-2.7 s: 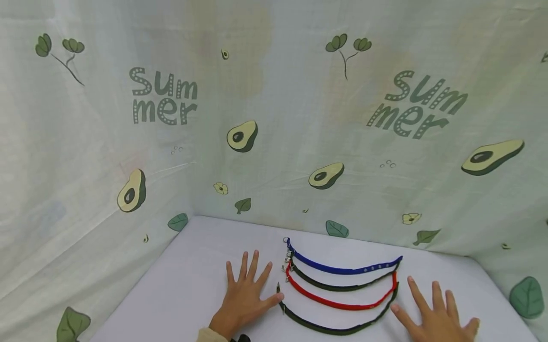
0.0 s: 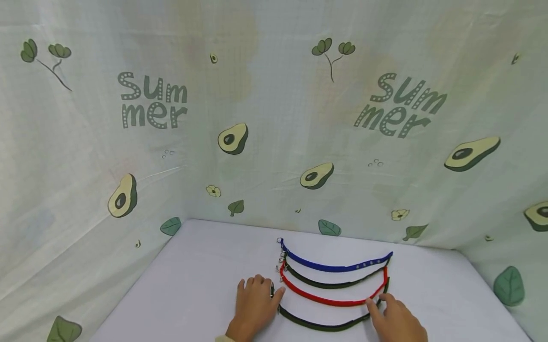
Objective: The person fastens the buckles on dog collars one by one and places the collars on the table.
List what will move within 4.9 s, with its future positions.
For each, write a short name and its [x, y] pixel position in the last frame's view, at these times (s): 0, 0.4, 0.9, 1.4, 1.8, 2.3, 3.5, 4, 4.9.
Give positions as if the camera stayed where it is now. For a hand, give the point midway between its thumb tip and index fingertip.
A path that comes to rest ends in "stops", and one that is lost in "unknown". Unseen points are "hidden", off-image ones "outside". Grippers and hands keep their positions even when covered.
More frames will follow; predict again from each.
dark green dog collar: [329, 329] [329, 329] [329, 329] [329, 327] [333, 326] [335, 324] [335, 312] [337, 309] [340, 315]
left hand: [278, 294] [278, 296] [277, 297] [273, 297] [273, 297] [274, 291] [275, 273] [285, 259] [303, 255]
right hand: [378, 308] [373, 305] [379, 307] [377, 317] [381, 312] [385, 309] [387, 286] [384, 261] [361, 256]

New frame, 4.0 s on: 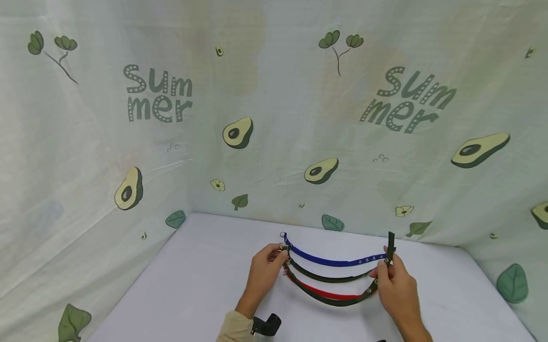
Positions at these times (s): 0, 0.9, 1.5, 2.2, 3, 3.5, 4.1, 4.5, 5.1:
dark green dog collar: [340, 303] [342, 310] [343, 305] [343, 307] [342, 310] [341, 317] [341, 325] stops
left hand: [288, 254] [307, 250] [316, 252] [320, 253] [329, 260] [332, 266] [318, 252] stops
right hand: [388, 257] [365, 252] [344, 254] [340, 261] [334, 265] [330, 267] [336, 273] [339, 275] [335, 279]

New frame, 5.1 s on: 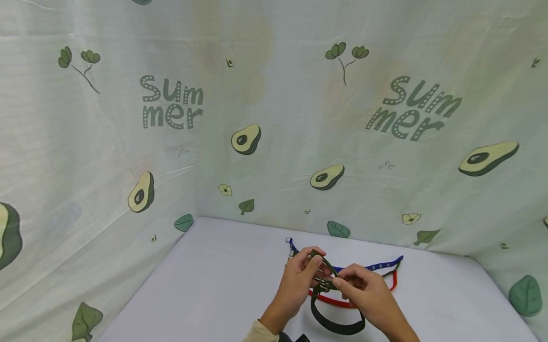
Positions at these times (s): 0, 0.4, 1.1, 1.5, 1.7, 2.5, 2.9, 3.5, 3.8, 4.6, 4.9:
dark green dog collar: [342, 330] [341, 326] [341, 325] [344, 314] [345, 309] [332, 320] [329, 321] [327, 316] [326, 312] stops
left hand: [326, 258] [322, 256] [321, 252] [337, 273] [339, 278] [340, 276] [339, 278] [339, 274] [337, 273] [335, 269] [333, 268]
right hand: [340, 284] [339, 288] [342, 286] [346, 273] [349, 269] [352, 264] [361, 258] [358, 265] [354, 267] [350, 270] [347, 270]

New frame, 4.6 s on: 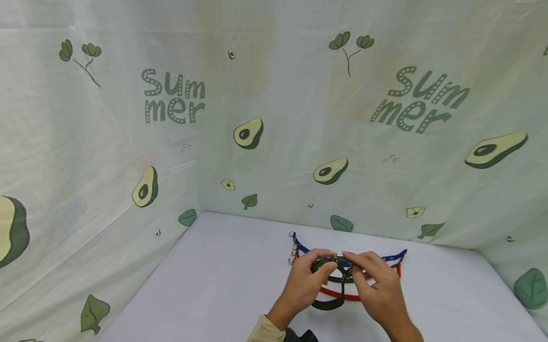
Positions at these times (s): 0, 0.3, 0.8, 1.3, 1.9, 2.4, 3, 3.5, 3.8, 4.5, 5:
dark green dog collar: [328, 305] [327, 304] [327, 306] [336, 320] [344, 317] [342, 312] [343, 312] [343, 315] [343, 313] [344, 317] [344, 319]
left hand: [340, 263] [337, 262] [336, 264] [338, 266] [330, 258] [326, 255] [321, 252] [321, 252] [328, 254] [348, 268] [349, 267]
right hand: [354, 264] [351, 265] [347, 266] [341, 267] [343, 266] [343, 266] [346, 267] [350, 266] [351, 265] [356, 260] [355, 259]

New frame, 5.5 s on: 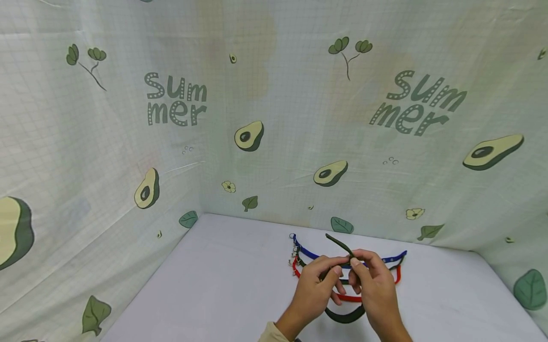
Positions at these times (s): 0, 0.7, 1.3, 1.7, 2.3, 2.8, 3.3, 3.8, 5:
dark green dog collar: [344, 318] [344, 319] [344, 317] [339, 315] [337, 312] [338, 311] [340, 312] [335, 312] [330, 313]
left hand: [349, 268] [347, 267] [344, 265] [331, 258] [327, 262] [333, 261] [342, 265] [343, 268] [338, 264]
right hand: [356, 259] [353, 260] [349, 262] [346, 264] [346, 265] [351, 264] [355, 264] [353, 267] [352, 257]

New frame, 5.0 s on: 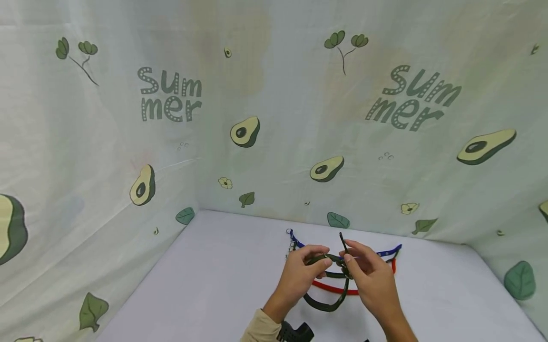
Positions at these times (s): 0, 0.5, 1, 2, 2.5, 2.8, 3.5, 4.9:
dark green dog collar: [325, 307] [325, 309] [324, 308] [325, 309] [324, 306] [323, 306] [327, 311] [316, 330]
left hand: [334, 259] [334, 259] [333, 258] [334, 258] [328, 256] [327, 256] [328, 258] [311, 277]
right hand: [348, 252] [349, 252] [348, 257] [342, 261] [341, 257] [336, 262] [339, 260] [323, 277]

